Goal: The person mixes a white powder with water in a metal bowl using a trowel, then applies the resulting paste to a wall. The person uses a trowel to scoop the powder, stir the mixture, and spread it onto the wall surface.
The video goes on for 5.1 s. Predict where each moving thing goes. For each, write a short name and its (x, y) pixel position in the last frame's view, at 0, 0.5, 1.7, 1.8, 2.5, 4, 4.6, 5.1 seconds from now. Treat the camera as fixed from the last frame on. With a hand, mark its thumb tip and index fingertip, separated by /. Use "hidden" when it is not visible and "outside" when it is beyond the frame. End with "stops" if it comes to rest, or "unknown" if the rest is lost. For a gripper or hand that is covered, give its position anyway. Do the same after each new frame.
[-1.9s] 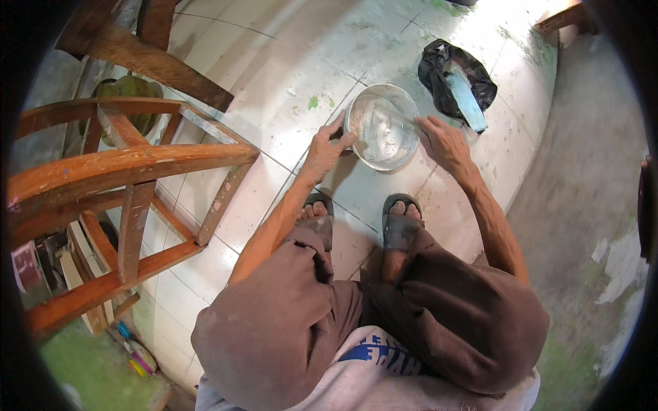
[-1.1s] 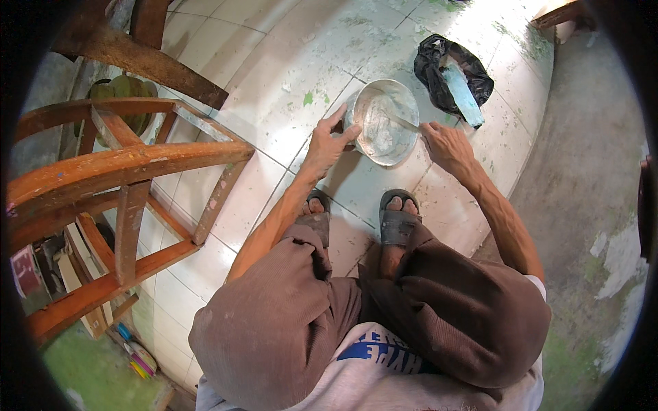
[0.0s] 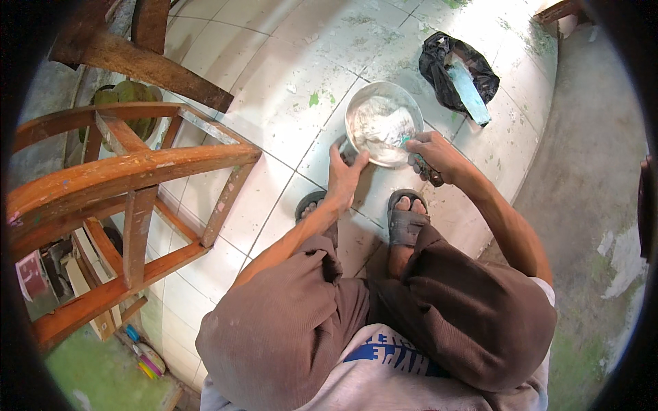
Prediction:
round metal bowl: (383, 124) (388, 134) (397, 158) stops
trowel with dark teal handle: (407, 144) (403, 145) (388, 155) (389, 150) (421, 159) (390, 155) (402, 145) (419, 155)
left hand: (367, 150)/(350, 139) (344, 127)/(347, 123) (362, 154)/(363, 142) (362, 153)/(364, 141) (365, 151)/(363, 142) (361, 149)/(367, 134) (364, 142)/(369, 130) (360, 151)/(360, 135)
right hand: (408, 145)/(412, 156) (414, 157)/(403, 143) (402, 160)/(404, 162) (402, 158)/(404, 160) (432, 172)/(433, 171) (403, 164)/(404, 159) (414, 155)/(406, 151) (437, 161)/(440, 162)

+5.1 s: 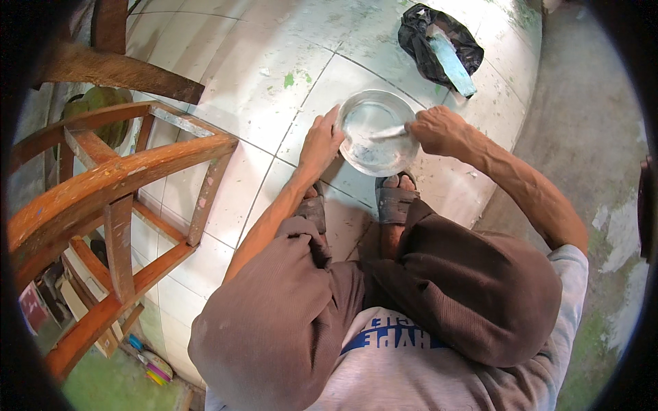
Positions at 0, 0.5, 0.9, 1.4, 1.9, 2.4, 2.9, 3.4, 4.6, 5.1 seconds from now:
round metal bowl: (377, 133) (370, 137) (383, 137) (390, 133) (375, 119) (367, 116) stops
trowel with dark teal handle: (404, 129) (393, 118) (417, 118) (433, 158) (408, 124) (401, 120) (395, 101) (368, 91) (348, 78) (350, 79)
left hand: (342, 130)/(340, 113) (341, 110)/(341, 110) (354, 109)/(353, 101) (364, 95)/(358, 96) (339, 92)/(339, 98) (332, 92)/(327, 101) (382, 123)/(396, 97) (377, 96)/(376, 79) (357, 79)/(346, 66) (359, 81)/(349, 72)
right hand: (423, 135)/(426, 136) (406, 121)/(407, 116) (430, 124)/(428, 119) (435, 158)/(437, 168) (416, 134)/(414, 122) (411, 130)/(409, 117) (395, 106)/(398, 94) (435, 39)/(435, 31) (394, 93)/(389, 96) (394, 114)/(385, 112)

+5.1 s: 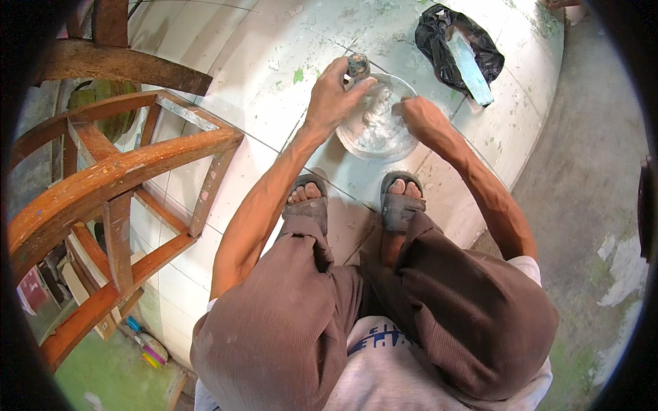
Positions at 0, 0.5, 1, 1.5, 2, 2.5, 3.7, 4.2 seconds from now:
right hand: (406, 118)/(398, 114) (399, 109)/(393, 105) (376, 143)/(369, 138) (397, 112)/(392, 109) (394, 118)/(383, 113) (446, 43)/(445, 43) (377, 122)/(371, 115) (402, 105)/(398, 104)

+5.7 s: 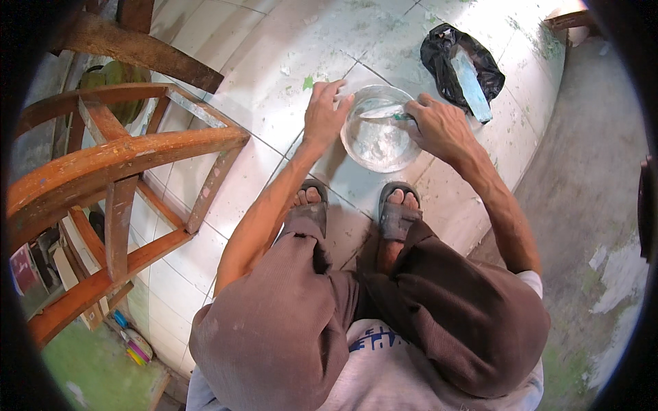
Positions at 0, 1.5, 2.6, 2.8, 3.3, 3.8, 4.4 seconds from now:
round metal bowl: (382, 128) (396, 150) (404, 151) (403, 152) (397, 149) (393, 149) (391, 149)
trowel with dark teal handle: (401, 115) (423, 144) (421, 192) (410, 191) (424, 160) (414, 168) (397, 157)
left hand: (351, 97)/(343, 83) (371, 125)/(376, 111) (382, 120)/(380, 101) (379, 122)/(377, 104) (366, 114)/(373, 106) (359, 113)/(366, 107) (359, 112)/(364, 107)
right hand: (411, 126)/(405, 109) (437, 160)/(422, 141) (434, 193)/(423, 204) (423, 187)/(411, 198) (434, 161)/(428, 171) (423, 184)/(415, 160) (412, 167)/(396, 149)

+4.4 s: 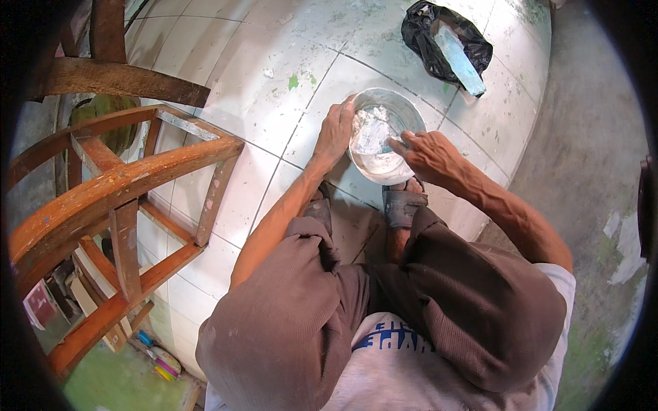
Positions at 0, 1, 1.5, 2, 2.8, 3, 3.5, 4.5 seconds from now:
round metal bowl: (387, 136) (381, 136) (379, 136) (378, 138) (381, 140) (380, 144) (389, 146) (370, 118)
trowel with dark teal handle: (393, 143) (401, 147) (399, 138) (394, 127) (389, 128) (393, 125) (418, 159) (396, 137)
left hand: (347, 104)/(353, 97) (344, 104)/(350, 98) (343, 106)/(350, 99) (344, 106)/(351, 101) (359, 101)/(366, 97) (371, 101)/(379, 101) (378, 103)/(378, 96) (334, 90)/(339, 86)
right hand: (410, 152)/(390, 135) (420, 153)/(405, 142) (421, 147)/(405, 134) (415, 136)/(397, 121) (411, 138)/(395, 131) (411, 128)/(392, 120) (426, 171)/(422, 161) (402, 159)/(399, 133)

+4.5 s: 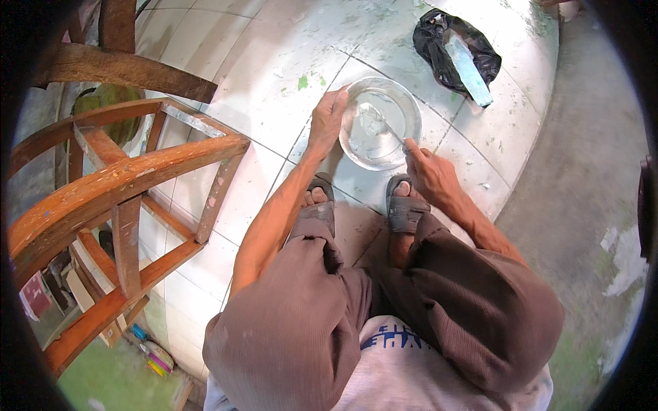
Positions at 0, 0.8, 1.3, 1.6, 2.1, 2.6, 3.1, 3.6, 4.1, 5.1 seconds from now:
trowel with dark teal handle: (403, 143) (407, 145) (402, 142) (403, 146) (408, 147) (405, 150) (403, 154) (410, 157) stops
flat rectangular metal scraper: hidden hidden hidden hidden hidden hidden (182, 55) (330, 89) (380, 91) (494, 97)
left hand: (344, 93)/(348, 89) (342, 98)/(342, 99) outside unknown
right hand: (408, 165)/(406, 140) (413, 159)/(409, 141) (411, 156)/(411, 140) (409, 154)/(411, 141) (408, 156)/(410, 143) (406, 158)/(409, 145) (404, 163)/(405, 148) (422, 138)/(426, 139) (403, 120)/(395, 80) (491, 114)/(490, 103)

